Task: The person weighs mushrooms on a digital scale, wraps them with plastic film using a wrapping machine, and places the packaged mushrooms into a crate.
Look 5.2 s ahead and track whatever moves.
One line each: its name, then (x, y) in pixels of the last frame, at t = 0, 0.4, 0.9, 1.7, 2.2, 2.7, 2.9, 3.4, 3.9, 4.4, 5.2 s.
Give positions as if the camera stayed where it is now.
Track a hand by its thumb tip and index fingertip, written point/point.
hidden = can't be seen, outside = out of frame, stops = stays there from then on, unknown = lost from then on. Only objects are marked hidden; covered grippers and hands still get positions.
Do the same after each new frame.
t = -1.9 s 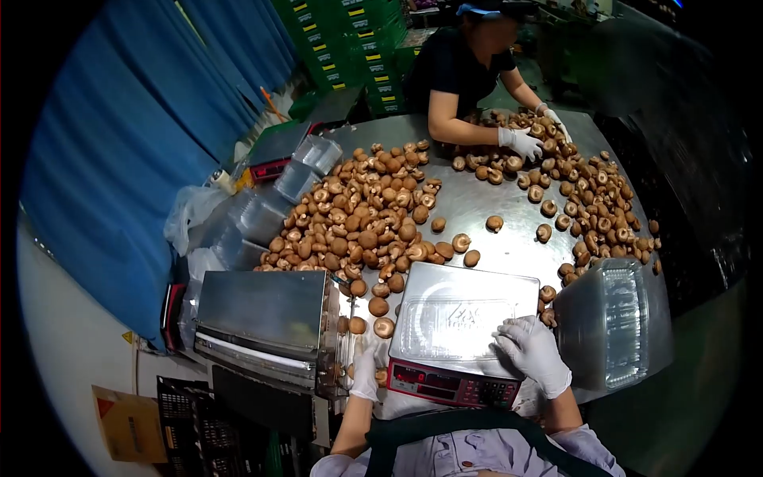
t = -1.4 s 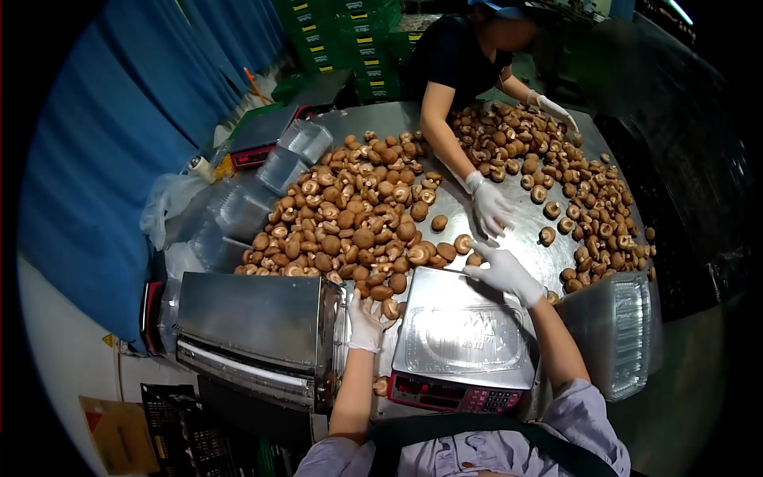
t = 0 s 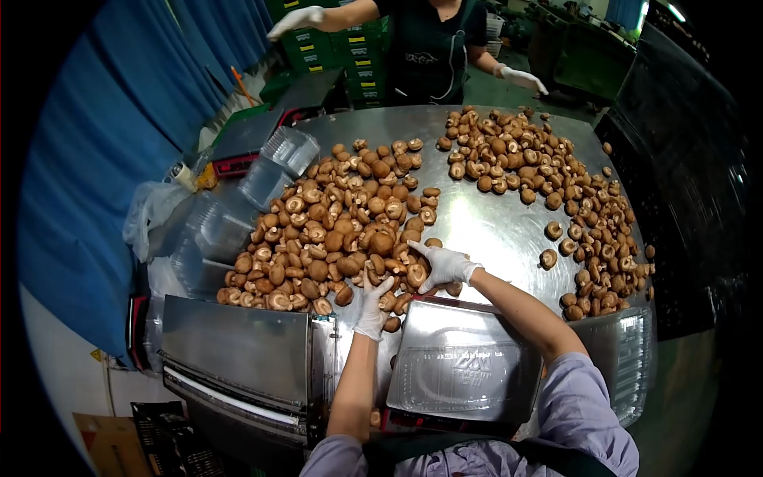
handful of brown mushrooms: (401, 274) (398, 265) (399, 263) (468, 341) (487, 371) (485, 375) (482, 376) (478, 380) (482, 375) (465, 379) (455, 380)
left hand: (388, 279)/(378, 264) (394, 266)/(378, 254) (399, 266)/(384, 249) (479, 352)/(466, 313) (493, 385)/(480, 337) (464, 389)/(463, 349) (461, 392)/(452, 345) (432, 377)/(417, 336) (462, 381)/(468, 350) (422, 384)/(419, 362) (411, 389)/(398, 359)
right hand: (424, 293)/(412, 243) (410, 288)/(400, 239) (406, 283)/(398, 241) (476, 366)/(489, 308) (486, 391)/(505, 346) (490, 398)/(513, 357) (488, 407)/(513, 361) (501, 419)/(526, 377) (494, 409)/(509, 384) (499, 414)/(511, 398) (465, 391)/(470, 365)

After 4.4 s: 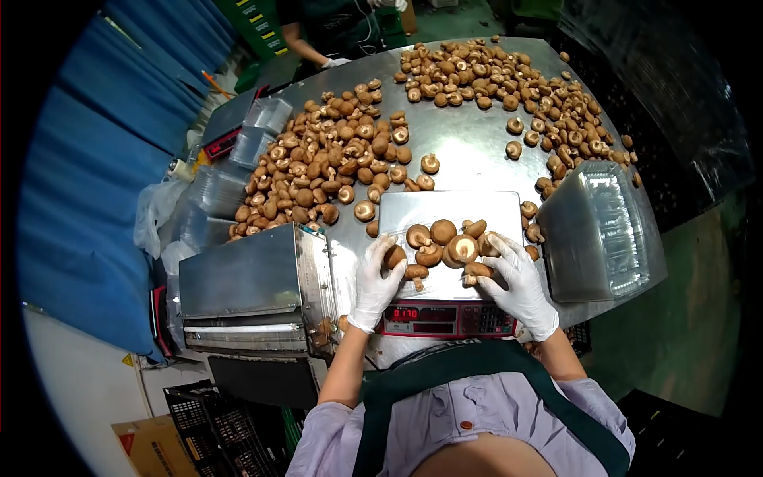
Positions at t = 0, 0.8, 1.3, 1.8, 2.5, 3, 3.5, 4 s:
left hand: (401, 263)/(392, 239) (390, 268)/(372, 239) (396, 255)/(383, 229) (415, 290)/(414, 265) (405, 290)/(395, 275) (381, 271)/(371, 254) (345, 258)/(337, 244) (359, 259)/(349, 247)
right hand: (482, 282)/(487, 260) (438, 255)/(434, 227) (474, 277)/(475, 260) (487, 274)/(489, 249) (481, 279)/(484, 259) (500, 268)/(506, 241) (522, 239)/(522, 221) (518, 247)/(517, 234)

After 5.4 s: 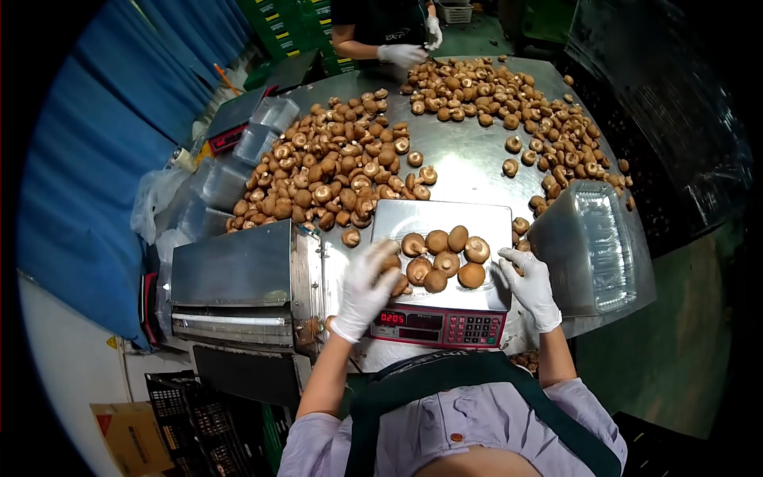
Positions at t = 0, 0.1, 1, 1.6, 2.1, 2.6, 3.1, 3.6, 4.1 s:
clear plastic tray: (436, 264) (436, 264) (435, 265) (400, 266) (238, 276) (213, 278) (198, 287) (198, 287) (230, 270)
handful of brown mushrooms: (436, 258) (436, 258) (431, 260) (399, 261) (238, 273) (213, 275) (198, 285) (198, 285) (230, 269)
clear plastic wrapping film: hidden hidden hidden hidden hidden hidden (222, 319) (163, 340) (229, 268)
small brown mushroom: (435, 281) (435, 281) (435, 279) (398, 284) (239, 289) (216, 292) (200, 300) (200, 300) (242, 282)
left hand: (401, 274)/(393, 242) (373, 249)/(356, 217) (325, 247)/(329, 239) (343, 260)/(344, 257) (212, 275)/(213, 273) (196, 279)/(198, 275) (189, 327)/(194, 323) (128, 329)/(132, 330) (201, 249)/(204, 237)
right hand: (501, 263)/(502, 254) (502, 264)/(502, 254) (497, 251)/(504, 245) (465, 265)/(470, 262) (277, 270)/(289, 272) (244, 272)/(255, 273) (266, 327)/(258, 312) (208, 378)/(213, 377) (254, 246)/(251, 227)

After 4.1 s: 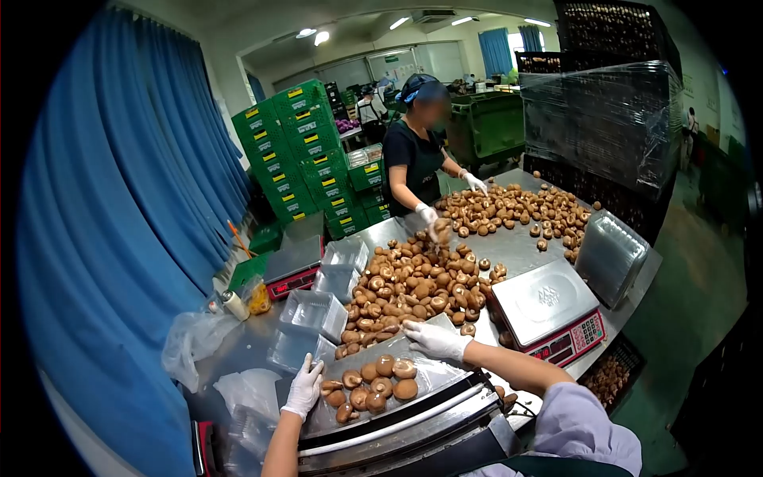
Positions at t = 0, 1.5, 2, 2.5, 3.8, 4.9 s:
clear plastic tray: (371, 386) hidden hidden (457, 475) outside outside
handful of brown mushrooms: (371, 385) hidden hidden (460, 476) outside outside
clear plastic wrapping film: (373, 383) hidden hidden (460, 469) outside outside

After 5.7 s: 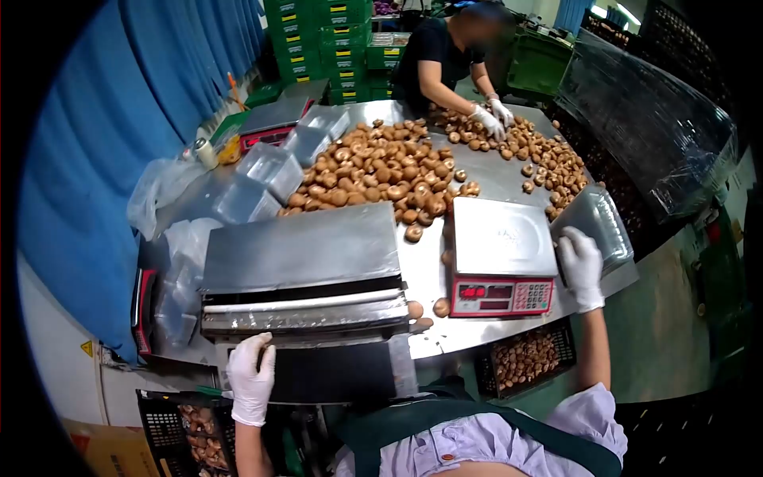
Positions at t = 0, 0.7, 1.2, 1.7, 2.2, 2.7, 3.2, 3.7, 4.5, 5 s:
clear plastic tray: hidden (605, 223) (616, 182) (499, 233) (488, 242) stops
handful of brown mushrooms: hidden hidden hidden (461, 184) (443, 184) (435, 168) (448, 154) (503, 219) (490, 229) (491, 228)
left hand: (270, 351)/(267, 340) (466, 290)/(464, 285) (436, 254)/(431, 251) (401, 233)/(396, 244) (402, 182)/(410, 189) (413, 166)/(423, 172) (425, 154)/(421, 157) (497, 234)/(488, 217) (443, 224)/(440, 222) (420, 221)/(419, 217)
right hand: (563, 241)/(568, 230) (603, 229)/(603, 233) (617, 213)/(618, 208) (517, 215)/(515, 207) (467, 195)/(460, 174) (441, 179)/(434, 160) (458, 164)/(450, 136) (506, 246)/(501, 211) (504, 243)/(505, 210) (531, 220)/(532, 200)

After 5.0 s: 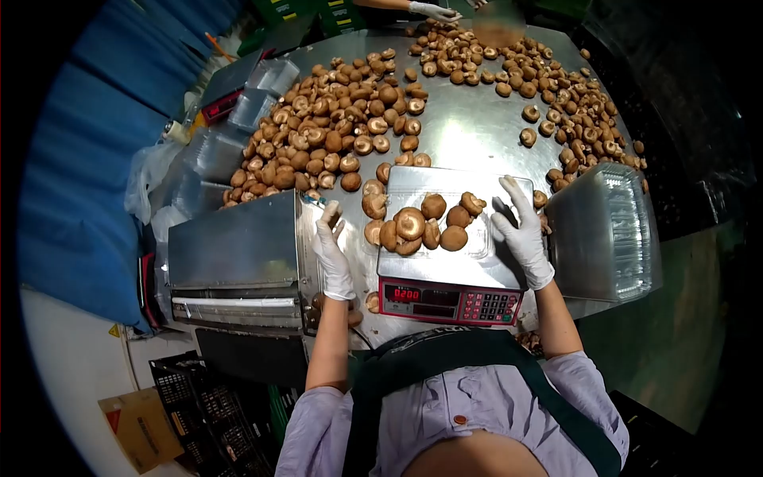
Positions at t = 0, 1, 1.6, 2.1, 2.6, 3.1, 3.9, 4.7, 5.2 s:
handful of brown mushrooms: (423, 223) (419, 224) (422, 226) (422, 226) (431, 229) stops
round brown mushroom: (410, 223) (408, 221) (513, 205) (514, 217) (491, 220) (491, 243) (497, 225) hidden hidden
left hand: (317, 220)/(332, 205) (397, 231)/(382, 207) (335, 199)/(351, 187) (358, 210)/(360, 206) (413, 229)/(404, 198) (393, 216)/(385, 199) (341, 220)/(341, 208) (414, 206)/(411, 185) (347, 208)/(343, 192)
right hand: (490, 215)/(501, 180) (417, 241)/(401, 217) (529, 195)/(512, 182) (510, 214)/(505, 198) (483, 224)/(484, 205) (490, 239)/(494, 211) (501, 233)/(502, 215) (511, 233)/(513, 215) (515, 242)/(517, 226)

